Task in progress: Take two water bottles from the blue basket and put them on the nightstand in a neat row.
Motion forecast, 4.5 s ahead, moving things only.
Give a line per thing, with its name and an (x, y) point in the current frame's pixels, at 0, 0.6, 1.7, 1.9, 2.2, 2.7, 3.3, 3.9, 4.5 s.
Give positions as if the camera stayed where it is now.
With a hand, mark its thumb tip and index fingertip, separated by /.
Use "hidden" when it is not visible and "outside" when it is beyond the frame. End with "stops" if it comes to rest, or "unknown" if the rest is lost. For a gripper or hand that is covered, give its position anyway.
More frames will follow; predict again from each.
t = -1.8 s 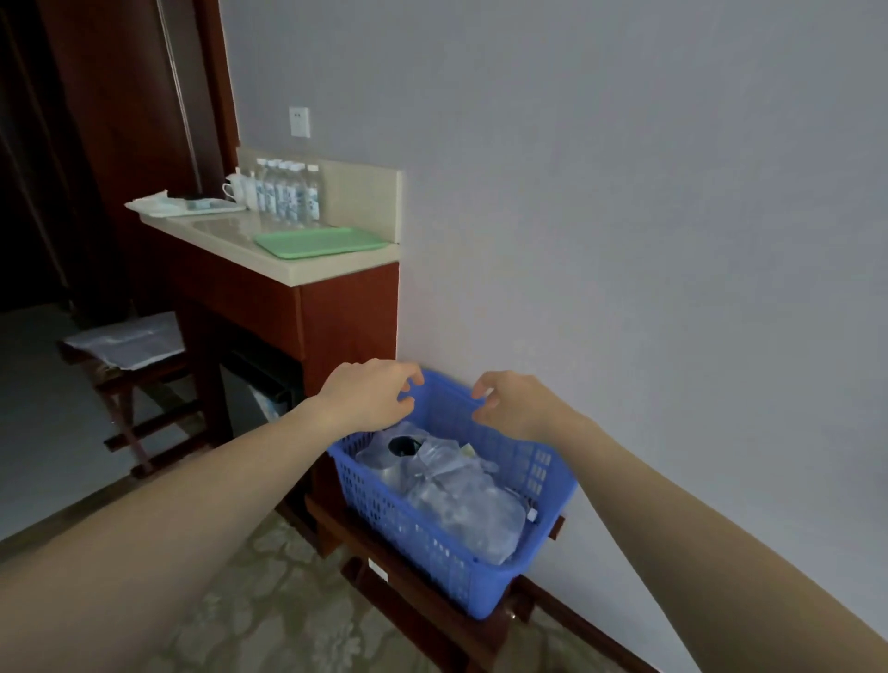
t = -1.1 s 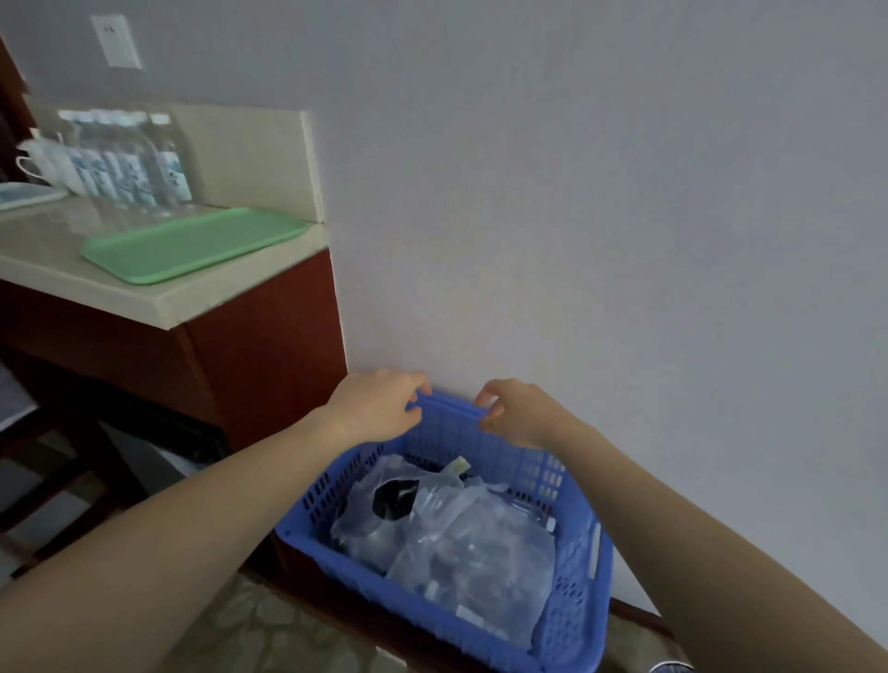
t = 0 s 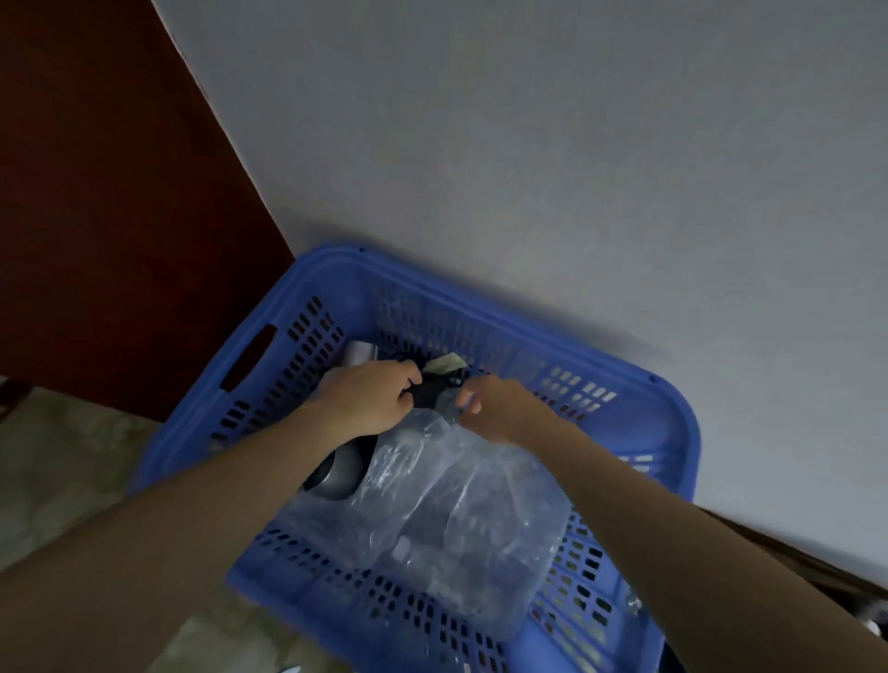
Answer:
clear water bottle with white cap: hidden hidden (418, 481) (422, 476) (421, 470) (405, 425) (431, 262) hidden hidden
clear water bottle with white cap: hidden hidden hidden hidden (443, 457) (442, 405) (519, 282) hidden hidden
clear plastic bottle-pack wrap: (437, 511) (429, 510) (450, 524) (451, 522) (443, 528) (427, 514) (410, 502) hidden hidden
left hand: (410, 389)/(420, 374) (428, 459)/(423, 431) (403, 457)/(418, 437) (407, 454)/(413, 428) (403, 475)/(403, 444) (416, 441)/(398, 404) (481, 251)/(445, 184) unknown
right hand: (467, 409)/(459, 405) (443, 459)/(444, 444) (450, 487)/(437, 448) (454, 485)/(445, 447) (443, 474)/(446, 430) (425, 418)/(446, 388) (481, 251)/(553, 208) unknown

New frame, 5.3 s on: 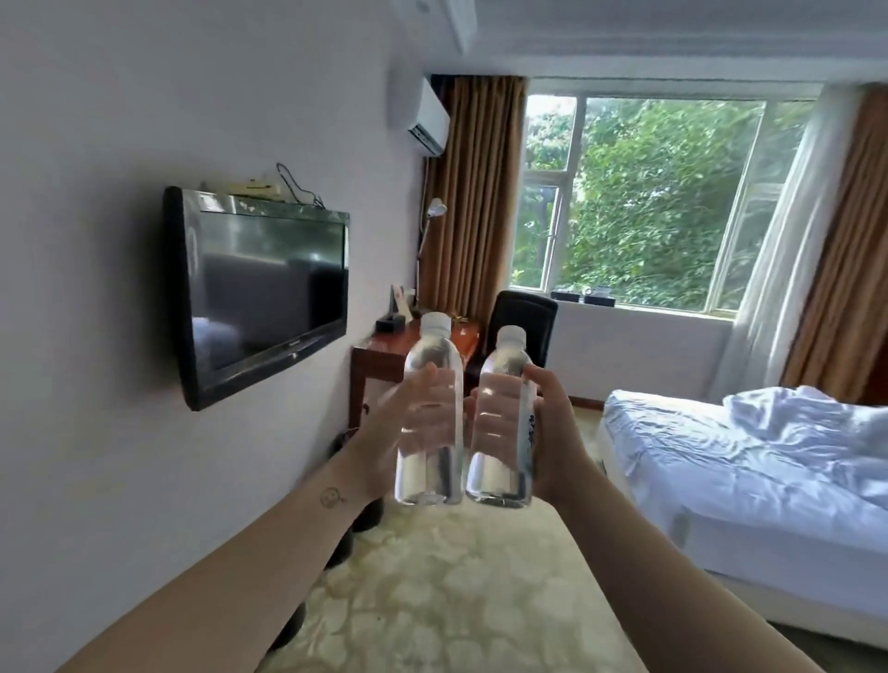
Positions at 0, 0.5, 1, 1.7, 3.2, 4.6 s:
clear water bottle with white cap: (430, 413) (681, 430) (758, 423) (789, 381) outside outside
clear water bottle with white cap: (504, 420) (767, 444) (843, 444) (840, 392) outside outside
left hand: (451, 367)/(460, 389) (697, 382)/(704, 410) (791, 391)/(784, 410) (812, 358)/(817, 370) outside outside
right hand: (512, 367)/(489, 386) (764, 408)/(736, 415) (845, 403)/(809, 420) (839, 363)/(820, 375) outside outside

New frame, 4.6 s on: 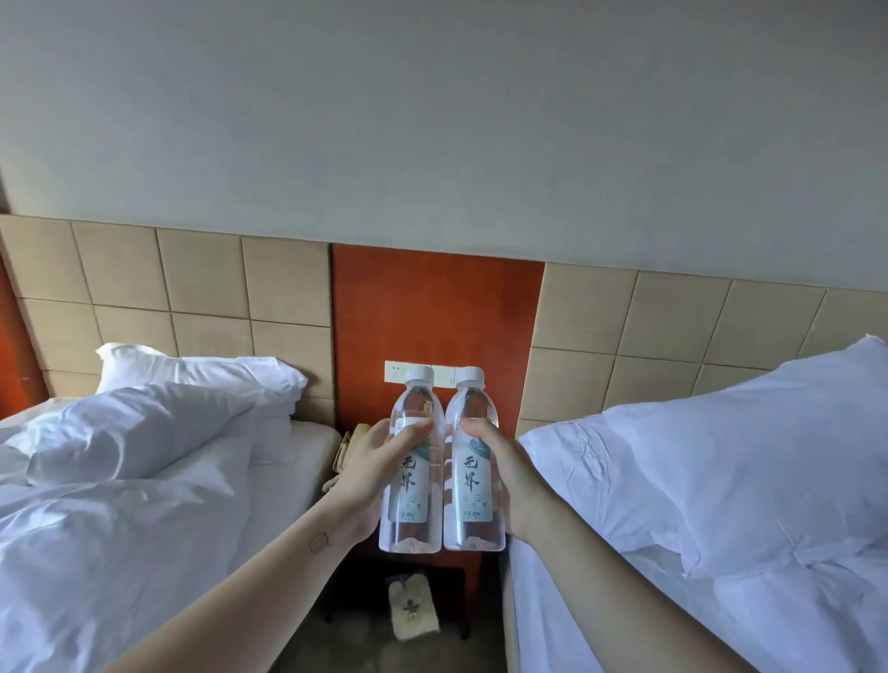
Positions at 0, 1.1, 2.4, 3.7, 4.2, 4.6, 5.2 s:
clear water bottle with white cap: (413, 465) (474, 364) (438, 437) (438, 426) (437, 427) stops
clear water bottle with white cap: (473, 465) (495, 351) (453, 440) (452, 428) stops
left hand: (432, 426)/(434, 435) (481, 347)/(474, 350) (443, 454)/(433, 442) (421, 438)/(404, 428) (419, 444)/(401, 427) stops
right hand: (457, 431)/(444, 443) (485, 347)/(487, 353) (446, 456)/(457, 439) (447, 446)/(464, 433) (435, 443)/(459, 433) (431, 443)/(461, 434) (447, 446)/(456, 437)

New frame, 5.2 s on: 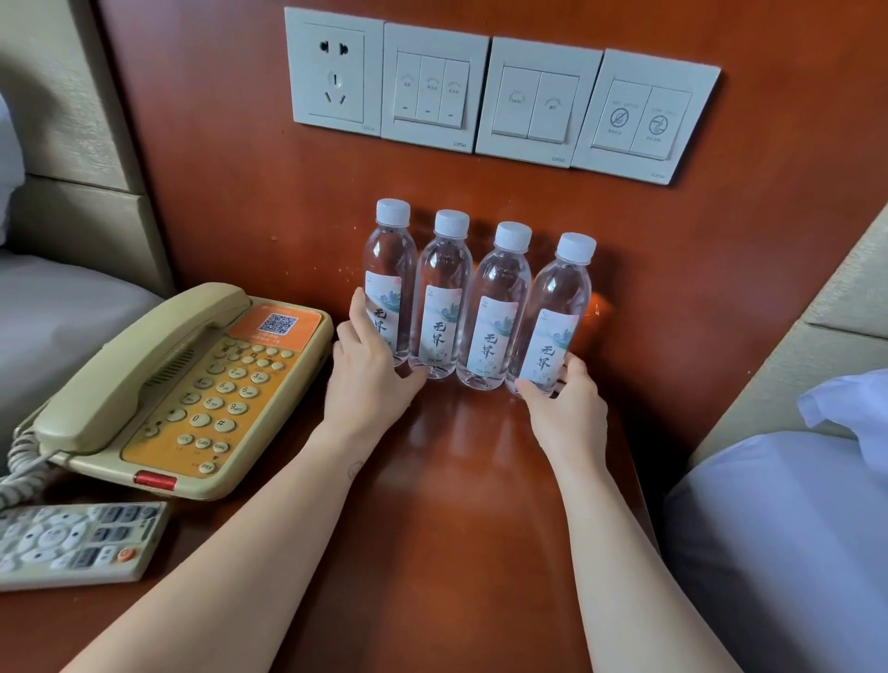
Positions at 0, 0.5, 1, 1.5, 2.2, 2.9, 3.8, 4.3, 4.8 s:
clear water bottle with white cap: (494, 308) (494, 308) (526, 317) (525, 313) (527, 314) (527, 314) (527, 314) (527, 314) hidden
clear water bottle with white cap: (552, 318) (583, 325) (583, 322) (584, 320) (585, 323) (583, 323) outside outside hidden
clear water bottle with white cap: (388, 282) (415, 288) (415, 287) (417, 286) (415, 286) (414, 285) outside hidden hidden
left hand: (429, 367)/(357, 291) (455, 366)/(385, 294) (461, 372)/(388, 284) (457, 372)/(377, 286) (462, 377)/(383, 290) (449, 371)/(411, 350) (694, 52)/(644, 50) unknown
right hand: (518, 381)/(550, 354) (545, 387)/(575, 365) (504, 367)/(587, 362) (513, 363)/(612, 350) (531, 377)/(597, 348) (531, 382)/(583, 361) (779, 227)/(755, 208) unknown

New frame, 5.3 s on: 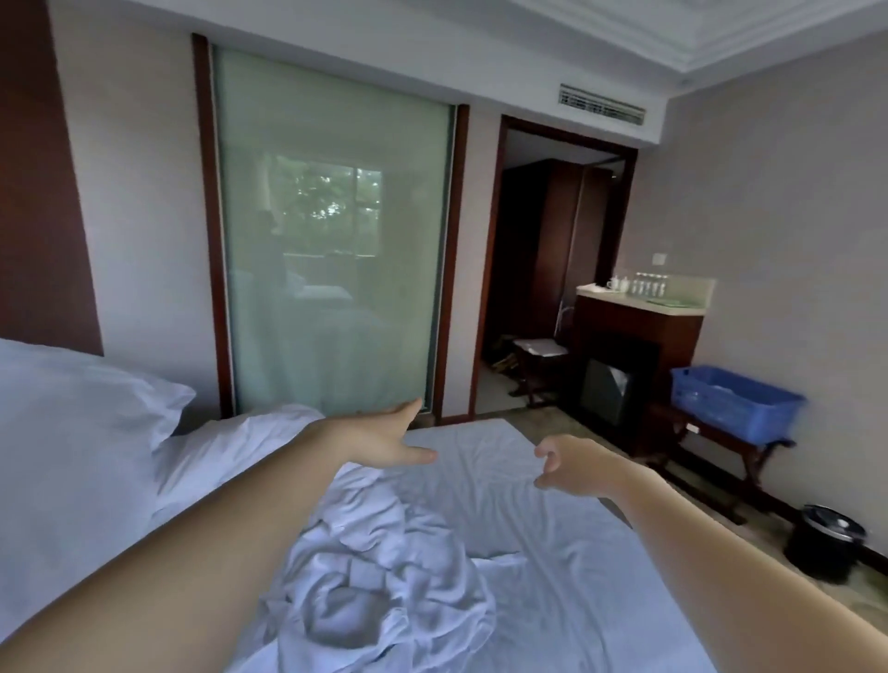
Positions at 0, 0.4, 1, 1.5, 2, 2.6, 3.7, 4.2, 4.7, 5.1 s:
left hand: (438, 450)/(418, 393) (659, 458)/(626, 396) (785, 462)/(757, 406) (792, 426)/(780, 388) (860, 428)/(841, 392) outside/(869, 381) (801, 372)/(788, 352) (802, 360)/(786, 343) (769, 351)/(756, 337) (745, 341)/(739, 329)
right hand: (535, 482)/(537, 454) (784, 511)/(776, 457) outside (878, 460)/outside outside outside (850, 385)/(848, 363) (840, 367)/(836, 348) (798, 362)/(794, 346) (767, 350)/(769, 336)

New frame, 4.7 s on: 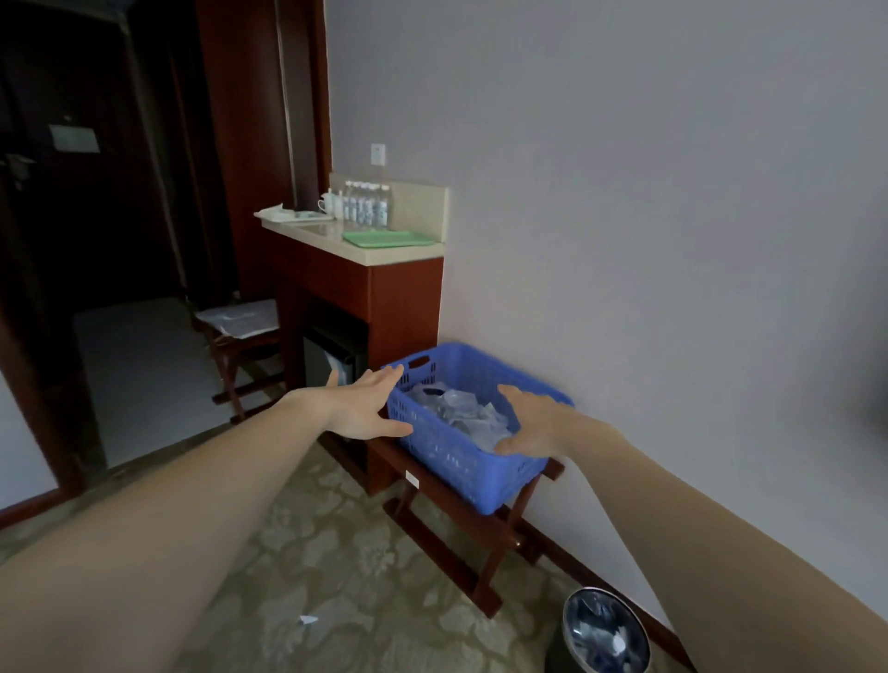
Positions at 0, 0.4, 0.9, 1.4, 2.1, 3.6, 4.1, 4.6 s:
clear plastic bottle-pack wrap: (461, 413) (461, 413) (461, 413) (461, 413) (461, 413) (457, 449) (458, 453) (461, 443)
left hand: (413, 425)/(401, 363) (400, 360)/(401, 317) (431, 336)/(440, 303) (458, 326)/(465, 300) (449, 344)/(462, 329) (461, 434)/(458, 441) (472, 433)/(472, 438) (470, 433)/(466, 438)
right hand: (495, 448)/(498, 379) (454, 377)/(468, 331) (475, 343)/(486, 316) (494, 331)/(502, 307) (473, 352)/(488, 338) (476, 418)/(473, 421) (473, 435)/(478, 434) (475, 422)/(476, 427)

